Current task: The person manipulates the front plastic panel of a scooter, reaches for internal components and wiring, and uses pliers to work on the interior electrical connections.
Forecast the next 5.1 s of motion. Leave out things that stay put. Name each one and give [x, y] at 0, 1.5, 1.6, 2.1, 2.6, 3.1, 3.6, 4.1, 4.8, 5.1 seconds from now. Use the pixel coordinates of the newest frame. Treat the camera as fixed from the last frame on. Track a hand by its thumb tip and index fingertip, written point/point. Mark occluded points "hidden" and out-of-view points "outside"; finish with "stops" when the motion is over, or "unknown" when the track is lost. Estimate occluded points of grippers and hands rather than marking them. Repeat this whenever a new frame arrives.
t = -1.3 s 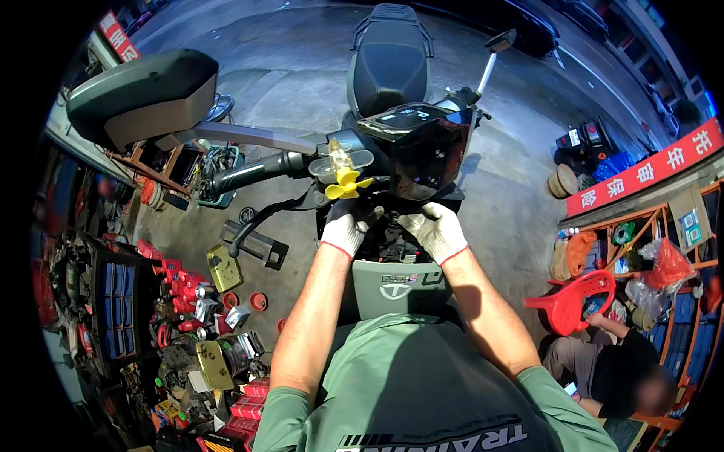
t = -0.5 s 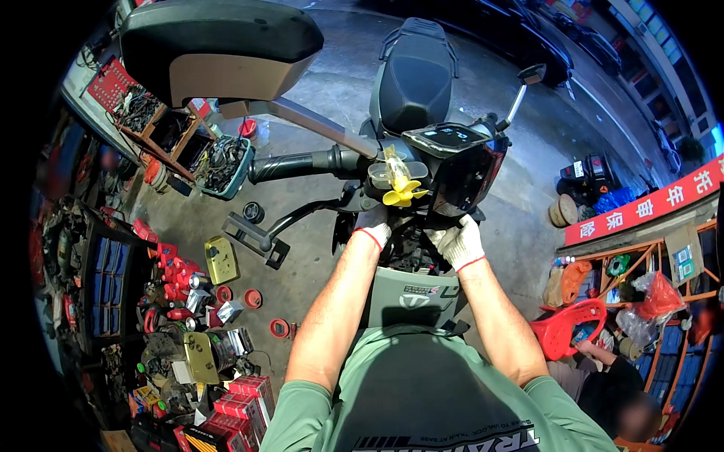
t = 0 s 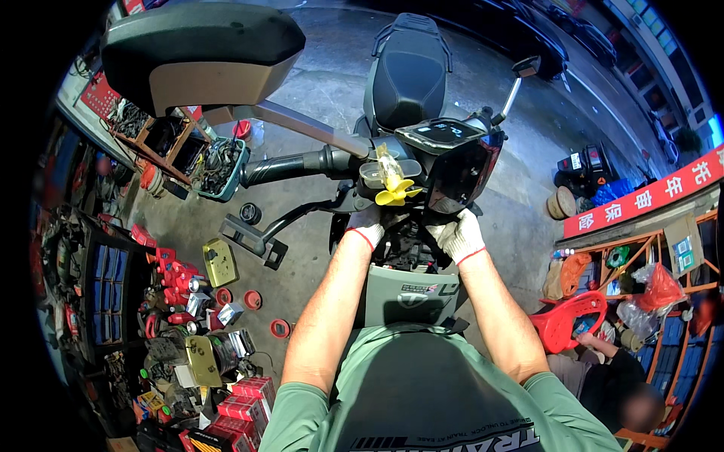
black plastic scooter cover panel: [409, 215] [407, 211] [407, 212] [408, 211] [417, 212] [420, 212] [426, 213] [421, 211] [410, 213] [409, 213]
left hand: [376, 185]/[389, 179] [386, 210]/[385, 200] [386, 209]/[383, 200] [382, 206]/[387, 201] [389, 189]/[403, 191] [389, 187]/[402, 187] [391, 187]/[401, 185] [392, 185]/[403, 184] [386, 195]/[396, 199] [385, 215]/[374, 203]
right hand: [451, 202]/[436, 192] [448, 205]/[433, 196] [447, 205]/[433, 196] [447, 204]/[432, 196] [447, 204]/[432, 197] [449, 206]/[435, 200] [463, 225]/[465, 218] [439, 219]/[447, 206] stops

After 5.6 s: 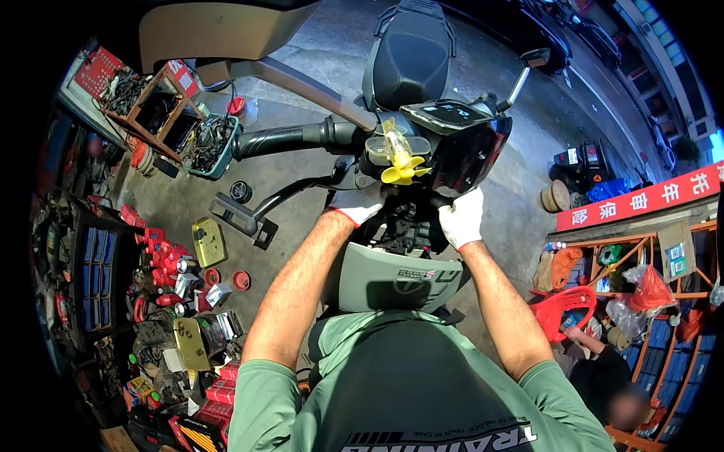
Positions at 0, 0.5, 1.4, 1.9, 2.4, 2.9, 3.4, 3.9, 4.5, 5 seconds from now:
black plastic scooter cover panel: [409, 194] [416, 194] [423, 196] [429, 194] [432, 188] [422, 190] [421, 198] stops
left hand: [396, 190]/[388, 169] [396, 192]/[396, 162] [432, 205]/[427, 197] [429, 193]/[437, 192] [440, 190]/[442, 195] [432, 191]/[437, 188] [416, 192]/[425, 186] [416, 196]/[424, 193] [383, 185]/[396, 181] [375, 174]/[390, 166]

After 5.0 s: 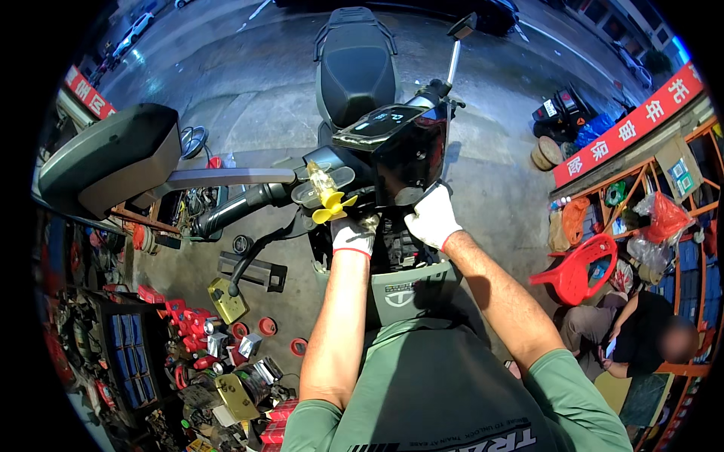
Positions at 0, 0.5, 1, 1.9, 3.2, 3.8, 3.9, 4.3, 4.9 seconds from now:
left hand: [344, 199]/[355, 188] [345, 202]/[361, 196] [335, 198]/[352, 195] [364, 221]/[350, 199] [354, 218]/[350, 197] [358, 219]/[349, 197] [358, 218]/[352, 199] [357, 218]/[356, 207] [357, 221]/[349, 196]
right hand: [413, 213]/[410, 205] [414, 213]/[416, 207] [414, 210]/[412, 203] [405, 200]/[412, 199] [406, 199]/[423, 201] [409, 201]/[423, 201] [408, 201]/[420, 199] [409, 201]/[419, 198] [413, 207]/[412, 194]

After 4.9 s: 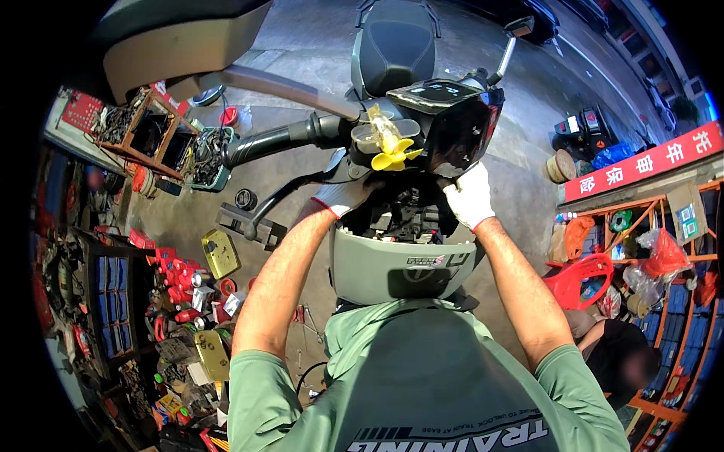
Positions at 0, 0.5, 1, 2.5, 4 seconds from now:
left hand: [387, 186]/[383, 159] [387, 182]/[386, 155] [386, 179]/[383, 154] [391, 189]/[386, 163] [382, 163]/[399, 165]
right hand: [446, 183]/[447, 171] [427, 188]/[434, 170] [418, 186]/[425, 167] [448, 170]/[434, 166] [452, 162]/[433, 163]

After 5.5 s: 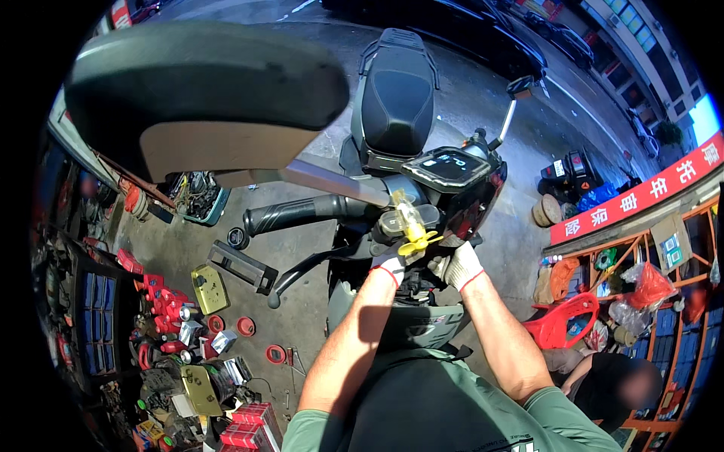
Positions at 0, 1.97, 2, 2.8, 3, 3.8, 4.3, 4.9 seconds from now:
black plastic scooter cover panel: [428, 251] [412, 243] [411, 243] [406, 248] [408, 249] [411, 244] stops
left hand: [395, 231]/[407, 229] [381, 222]/[391, 224] [382, 222]/[392, 224] [370, 227]/[378, 228] [367, 225]/[374, 228] [395, 248]/[386, 231] [395, 248]/[389, 229] [405, 245]/[402, 229]

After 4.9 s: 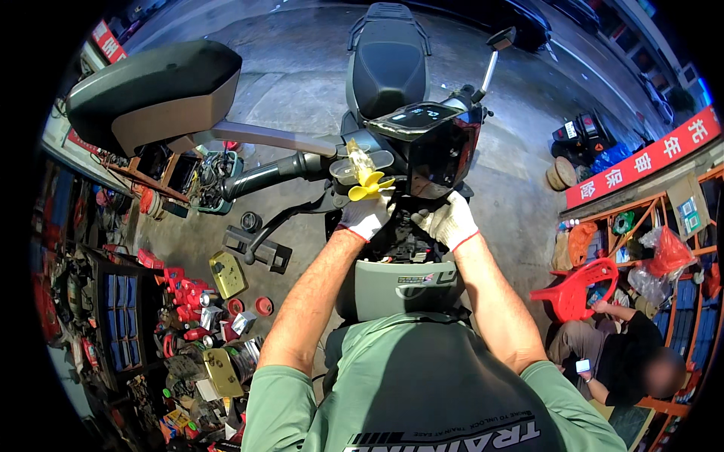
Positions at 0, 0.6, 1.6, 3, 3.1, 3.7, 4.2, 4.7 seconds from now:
left hand: [394, 204]/[390, 189] [406, 201]/[408, 192] [396, 197]/[392, 198] [385, 205]/[376, 188] [369, 206]/[362, 184] [380, 207]/[365, 184] [374, 204]/[364, 181] [373, 204]/[367, 183]
right hand: [442, 186]/[426, 185] [440, 184]/[425, 185] [435, 183]/[421, 187] [425, 207]/[435, 202] stops

